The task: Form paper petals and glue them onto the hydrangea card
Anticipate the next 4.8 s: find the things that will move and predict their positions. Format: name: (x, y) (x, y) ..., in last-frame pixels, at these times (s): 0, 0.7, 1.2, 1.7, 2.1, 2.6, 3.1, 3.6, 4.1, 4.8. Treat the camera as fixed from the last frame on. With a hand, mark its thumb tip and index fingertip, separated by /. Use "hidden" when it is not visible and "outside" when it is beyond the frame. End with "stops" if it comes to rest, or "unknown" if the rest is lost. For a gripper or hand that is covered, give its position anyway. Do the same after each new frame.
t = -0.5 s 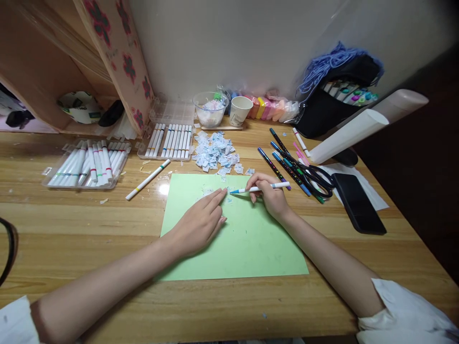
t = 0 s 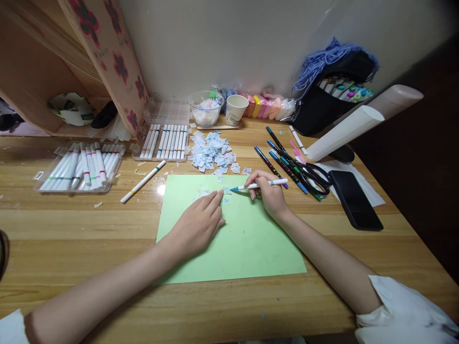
white brush marker with blue tip: (258, 185) (252, 195) (246, 192) (244, 205) (237, 200) (250, 190) (252, 189) (255, 188) (257, 188) (259, 187)
small blue-tinted paper petal: hidden hidden hidden hidden (216, 215) (221, 199) (226, 198) stops
left hand: (225, 220)/(219, 219) (207, 203)/(206, 207) (197, 196)/(201, 200) (185, 185)/(191, 187) (195, 191)/(199, 197) (217, 219)/(223, 206) stops
right hand: (254, 180)/(247, 187) (241, 194)/(232, 201) (237, 195)/(229, 196) (228, 214)/(225, 212) (221, 210)/(228, 208) (241, 184)/(235, 193) (239, 181)/(236, 194) (242, 179)/(238, 194) (244, 177)/(240, 194) (247, 175)/(243, 194)

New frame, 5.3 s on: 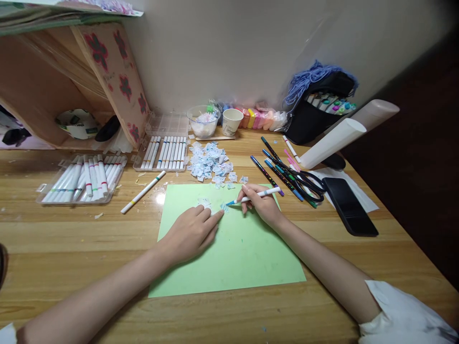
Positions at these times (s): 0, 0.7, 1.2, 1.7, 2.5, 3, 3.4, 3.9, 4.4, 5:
white brush marker with blue tip: (253, 197) (234, 214) (234, 200) (252, 199) (242, 207) (239, 210) (242, 206) stops
left hand: (217, 227)/(223, 215) (202, 212)/(204, 212) (202, 213)/(202, 212) (211, 228)/(210, 227) (215, 232)/(216, 222) (216, 233)/(217, 223) (216, 232)/(217, 223) (213, 229)/(215, 222) (212, 225)/(212, 218) (211, 225)/(212, 216)
right hand: (242, 184)/(237, 200) (220, 226)/(219, 223) (216, 207)/(227, 204) (250, 191)/(236, 189) (228, 207)/(229, 208) (226, 209)/(227, 212) (228, 205)/(228, 208) (230, 200)/(230, 206) stops

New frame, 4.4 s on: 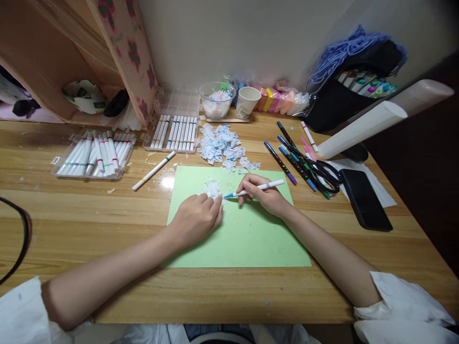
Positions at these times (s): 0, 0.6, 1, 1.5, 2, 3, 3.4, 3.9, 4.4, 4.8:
white brush marker with blue tip: (254, 189) (255, 188) (253, 191) (255, 190) (258, 188) (253, 192) (253, 192) (257, 188) (242, 185) (235, 181)
small blue-tinted paper petal: (222, 198) (222, 198) (222, 198) (222, 198) (222, 198) (222, 198) (222, 198) (222, 198) (218, 189) (217, 187)
left hand: (221, 207)/(221, 200) (221, 207)/(221, 199) (221, 207)/(222, 199) (221, 207)/(222, 199) (221, 207)/(222, 199) (220, 204)/(219, 201) (221, 207)/(220, 201) (221, 206)/(221, 200) (209, 190)/(211, 186) (211, 192)/(212, 189)
right hand: (242, 184)/(239, 194) (243, 181)/(239, 193) (242, 184)/(239, 193) (243, 183)/(239, 193) (245, 182)/(241, 194) (243, 185)/(238, 198) (244, 184)/(239, 197) (248, 181)/(240, 192) (222, 198)/(229, 191) (219, 189)/(224, 188)

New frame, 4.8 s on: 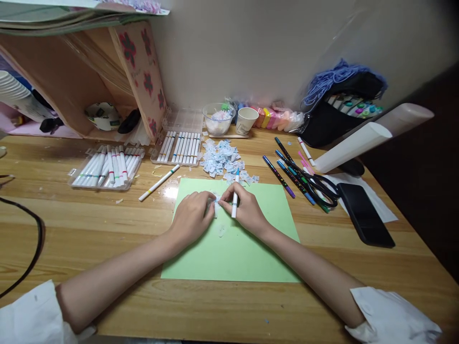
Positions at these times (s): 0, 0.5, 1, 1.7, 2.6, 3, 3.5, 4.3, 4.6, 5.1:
white brush marker with blue tip: (235, 194) (256, 183) (242, 199) (244, 197) (246, 196) (247, 196) (241, 191) (268, 173) (239, 193) (240, 194)
small blue-tinted paper petal: (218, 200) (235, 187) hidden hidden hidden hidden hidden hidden hidden hidden
small blue-tinted paper petal: hidden hidden hidden (217, 200) (217, 200) (217, 200) (217, 200) (242, 178) hidden hidden
left hand: (213, 204)/(214, 201) (211, 204)/(212, 200) (213, 204)/(213, 202) (214, 209)/(213, 209) (213, 209)/(214, 201) (209, 211)/(214, 200) (210, 211)/(214, 200) stops
right hand: (220, 202)/(225, 200) (239, 185)/(246, 185) (235, 196)/(229, 196) (238, 191)/(234, 196) (240, 188)/(235, 196) (242, 189)/(236, 196) (230, 194)/(224, 193) (248, 177)/(253, 175) (236, 188)/(229, 192) (238, 186)/(232, 193)

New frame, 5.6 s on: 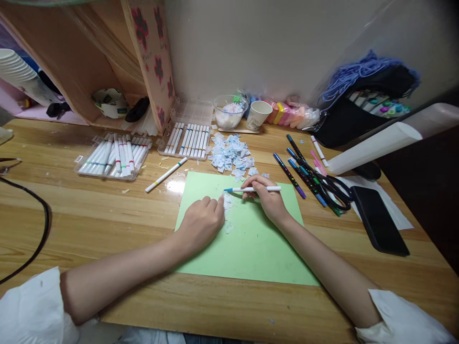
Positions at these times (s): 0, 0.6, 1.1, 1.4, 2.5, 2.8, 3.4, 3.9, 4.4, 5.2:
white brush marker with blue tip: (252, 189) (255, 190) (252, 192) (251, 194) (253, 192) (256, 189) (247, 184) (284, 175) (267, 201) (268, 204)
small blue-tinted paper petal: (227, 197) (227, 197) (227, 197) (227, 197) (227, 197) (227, 197) (229, 195) (263, 178) hidden hidden
left hand: (220, 208)/(222, 200) (221, 204)/(221, 195) (220, 204)/(221, 195) (221, 204)/(222, 194) (222, 207)/(221, 194) (222, 207)/(221, 193) (221, 208)/(226, 194) (227, 216)/(234, 203) stops
right hand: (250, 181)/(244, 189) (254, 183)/(246, 190) (251, 184)/(245, 193) (250, 187)/(243, 195) (253, 184)/(246, 192) (255, 182)/(247, 190) (231, 196)/(234, 193) (275, 173)/(267, 172) (263, 199)/(258, 199) (266, 200)/(262, 202)

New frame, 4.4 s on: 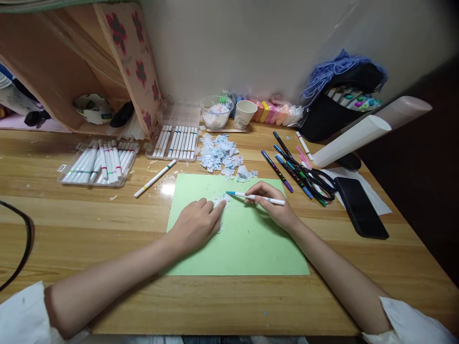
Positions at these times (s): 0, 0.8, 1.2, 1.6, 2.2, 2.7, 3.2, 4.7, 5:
white brush marker with blue tip: (255, 198) (257, 201) (259, 199) (243, 199) (252, 201) (248, 204) (249, 205) (244, 185) (247, 189)
small blue-tinted paper petal: hidden hidden hidden hidden (219, 203) (219, 203) (219, 203) (224, 200) (228, 202)
left hand: (219, 215)/(224, 203) (219, 215)/(224, 203) (219, 215)/(224, 202) (218, 211)/(219, 202) (219, 215)/(220, 207) (222, 219)/(222, 211) (221, 218)/(221, 213) (220, 217)/(222, 212) (221, 218)/(221, 217)
right hand: (251, 196)/(247, 196) (254, 197)/(250, 199) (256, 195)/(252, 197) (240, 209)/(227, 203) (255, 201)/(241, 197) (248, 204)/(239, 204) (248, 205)/(239, 206) (230, 195)/(233, 193) (233, 196)/(235, 195)

